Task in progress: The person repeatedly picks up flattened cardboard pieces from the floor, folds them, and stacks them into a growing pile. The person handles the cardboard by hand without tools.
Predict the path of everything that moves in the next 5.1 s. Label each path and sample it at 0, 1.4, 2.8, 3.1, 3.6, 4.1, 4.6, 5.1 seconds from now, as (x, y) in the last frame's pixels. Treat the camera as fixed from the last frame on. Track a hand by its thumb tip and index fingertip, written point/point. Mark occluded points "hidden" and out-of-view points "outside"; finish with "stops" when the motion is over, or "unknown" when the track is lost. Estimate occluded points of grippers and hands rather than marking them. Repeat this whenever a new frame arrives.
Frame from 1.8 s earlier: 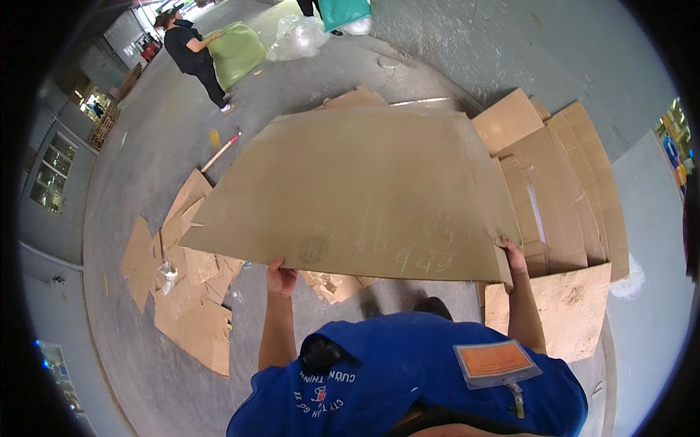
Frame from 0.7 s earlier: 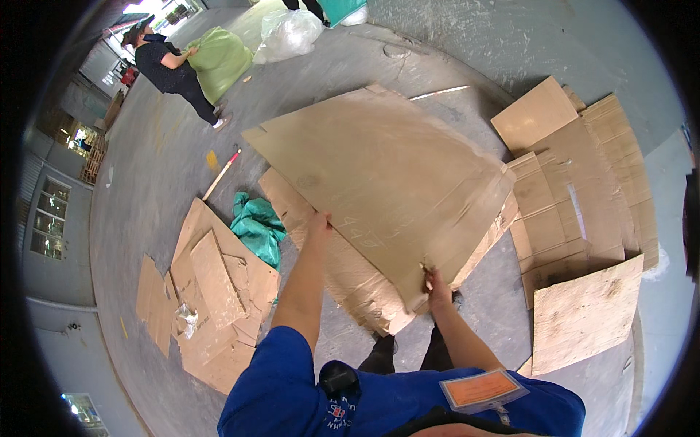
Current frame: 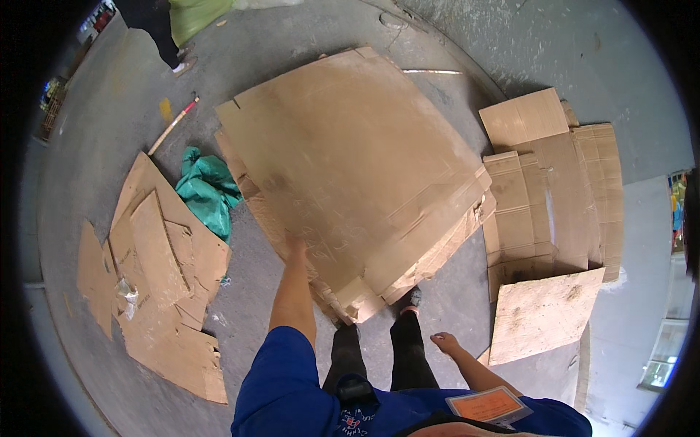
large plain cardboard sheet: (350, 169) (345, 95) stops
stained, pitted cardboard sheet: (544, 315) (544, 315) (555, 310) (555, 309) (595, 312) (642, 275) (584, 225) (428, 215)
left hand: (300, 231)/(291, 227) (334, 369)/(331, 366) (561, 282)/(561, 267) (563, 292)/(560, 286) (600, 310)/(597, 307) (647, 297)/(645, 291) (578, 336)/(574, 321) (430, 299)/(425, 293)
right hand: (430, 338)/(434, 337) (447, 361)/(448, 359) (490, 386)/(481, 388) (503, 383)/(496, 382) (556, 347)/(554, 343) (558, 361)/(554, 355) (589, 294)/(588, 287) (548, 279)/(542, 277)

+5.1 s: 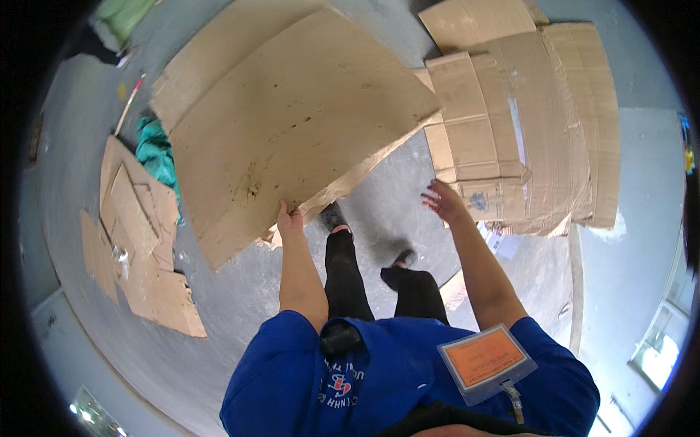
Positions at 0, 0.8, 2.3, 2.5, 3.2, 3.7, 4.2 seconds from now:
stained, pitted cardboard sheet: (287, 126) (313, 131) (304, 115) stops
flattened box with blue print: (476, 137) (476, 137) (476, 137) (478, 137) (468, 141) (503, 157) (549, 193)
pink and white painted cardboard: (516, 131) (516, 131) (516, 131) (524, 141) (529, 144) (535, 146) (629, 141)
left hand: (280, 202)/(280, 197) (327, 202)/(331, 201) (305, 262)/(296, 262) (304, 265)/(295, 264) (327, 244)/(319, 242) (326, 228)/(319, 222) (284, 231)/(280, 225)
right hand: (435, 183)/(434, 181) (426, 261)/(429, 254) (510, 162)/(525, 155) (511, 157)/(527, 157) (494, 183)/(493, 182) (524, 233)/(526, 231) (601, 227)/(601, 219)

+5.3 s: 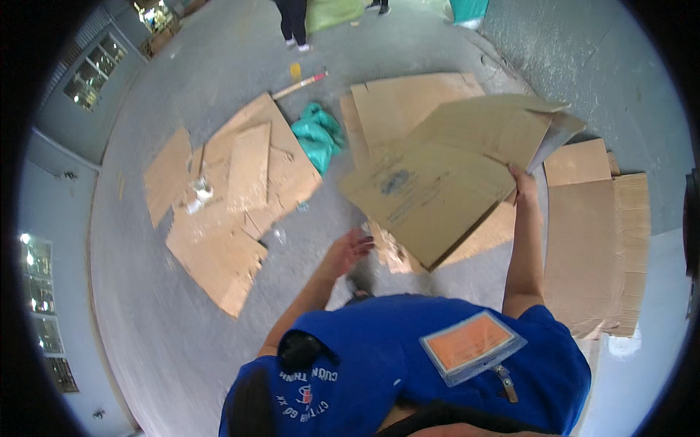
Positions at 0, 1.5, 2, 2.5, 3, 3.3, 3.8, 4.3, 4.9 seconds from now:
flattened box with blue print: (454, 169) (434, 72) (490, 46) (444, 69) (419, 104) (412, 102) (433, 108) stops
small brown cardboard piece: hidden (444, 178) (442, 183) (442, 186) (441, 189) (443, 189) (442, 190) (438, 197) (447, 178)
pink and white painted cardboard: (560, 133) (434, 176) (416, 181) (415, 188) (411, 194) (407, 193) (411, 192) (423, 193) (432, 195)
left hand: (349, 228)/(363, 230) (421, 22)/(423, 28) outside (400, 52)/(403, 55) (370, 111)/(370, 111) (373, 108)/(372, 110) (357, 131)/(355, 132) (416, 158)/(408, 163) (433, 148)/(434, 153)
right hand: (511, 165)/(512, 162) (427, 181)/(426, 181) (407, 196)/(407, 198) (400, 205)/(403, 209) (396, 216)/(398, 220) (400, 216)/(402, 220) (395, 216)/(395, 221) (398, 200)/(400, 205) (402, 203)/(405, 206)

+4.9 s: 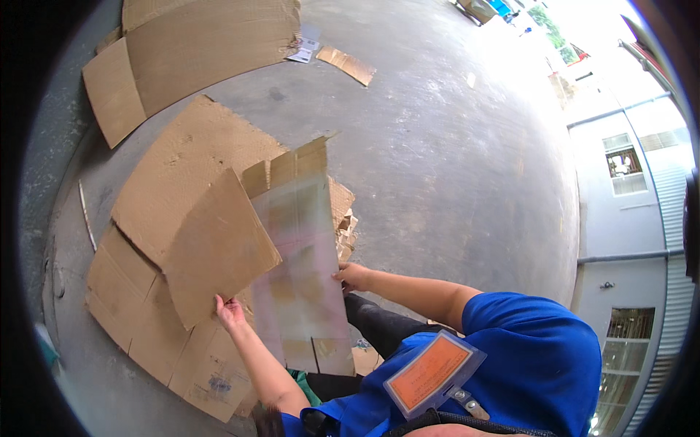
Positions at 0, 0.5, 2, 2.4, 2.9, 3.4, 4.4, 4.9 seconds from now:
small brown cardboard piece: (219, 249) (171, 348) (194, 322) (194, 322) (194, 322) (194, 322) hidden hidden
pink and white painted cardboard: (301, 251) (306, 265) (211, 334) (243, 353) (243, 347) (243, 338) stops
left hand: (213, 295)/(216, 289) (192, 383)/(191, 380) (244, 367)/(243, 364) (268, 363)/(267, 361) (279, 359)/(286, 357) (322, 388)/(319, 387) (336, 400)/(325, 396) (355, 379)/(353, 381)
right hand: (332, 276)/(325, 270) (346, 262)/(342, 258) (218, 285)/(210, 277) (297, 307)/(283, 299) (382, 312)/(369, 296) (394, 319)/(385, 305) (444, 299)/(440, 295) (483, 255)/(481, 253)

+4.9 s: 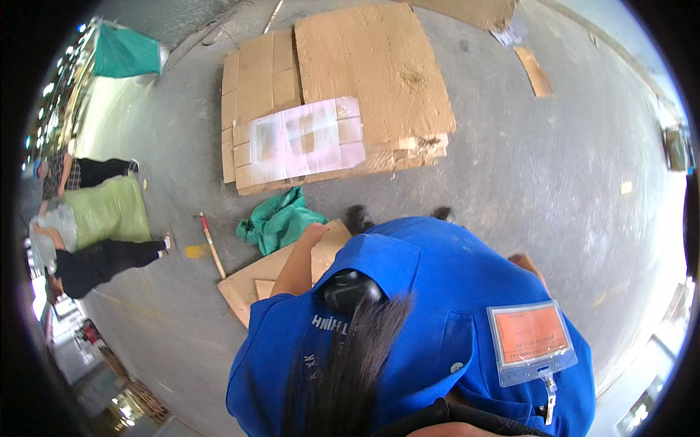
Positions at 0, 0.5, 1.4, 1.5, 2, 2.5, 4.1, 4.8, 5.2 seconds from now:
stained, pitted cardboard sheet: (372, 74) (372, 74) (372, 74) (372, 74) (379, 84) (388, 90) (386, 97) (364, 76) (364, 76)
left hand: (325, 227)/(323, 230) (383, 204)/(383, 206) (387, 166)/(383, 182) (376, 165)/(372, 184) (353, 171)/(351, 176) (354, 169)/(353, 175) (364, 166)/(354, 173) (419, 182)/(412, 197) (490, 172)/(492, 180)
right hand: (506, 261)/(506, 261) (523, 155)/(520, 149) (458, 87)/(468, 89) (451, 94)/(460, 94) (443, 100)/(447, 94) (447, 114)/(451, 103) (453, 110)/(459, 111) (493, 122)/(479, 108) (496, 120)/(489, 114)

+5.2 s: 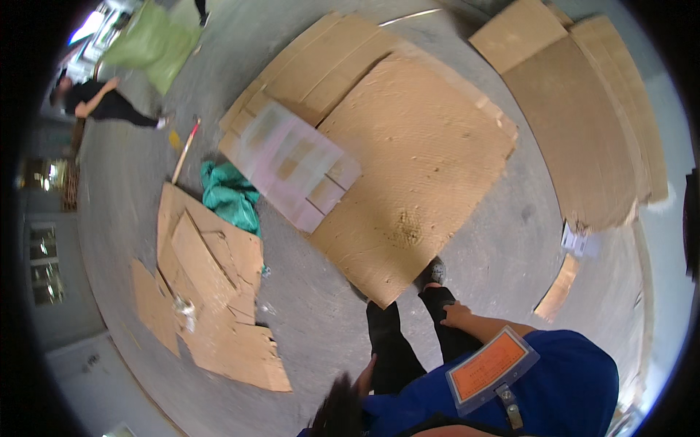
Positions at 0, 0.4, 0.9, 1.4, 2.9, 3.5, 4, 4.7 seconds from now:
long cardboard sheet with end flap: (563, 115) (563, 115) (563, 115) (563, 115) (536, 126) (540, 146) (517, 159) (529, 139)
left hand: (375, 357)/(378, 357) (373, 345)/(372, 330) (387, 290)/(387, 279) (532, 207)/(526, 201) (579, 118)/(566, 97) (575, 128)/(561, 103) (558, 137)/(551, 120) (584, 146)/(577, 134)
right hand: (442, 323)/(447, 309) (478, 325)/(478, 322) (530, 325)/(532, 321) (597, 275)/(598, 270) (617, 227)/(616, 223) (615, 258)/(615, 257) (628, 206)/(631, 201) (612, 139)/(616, 131)

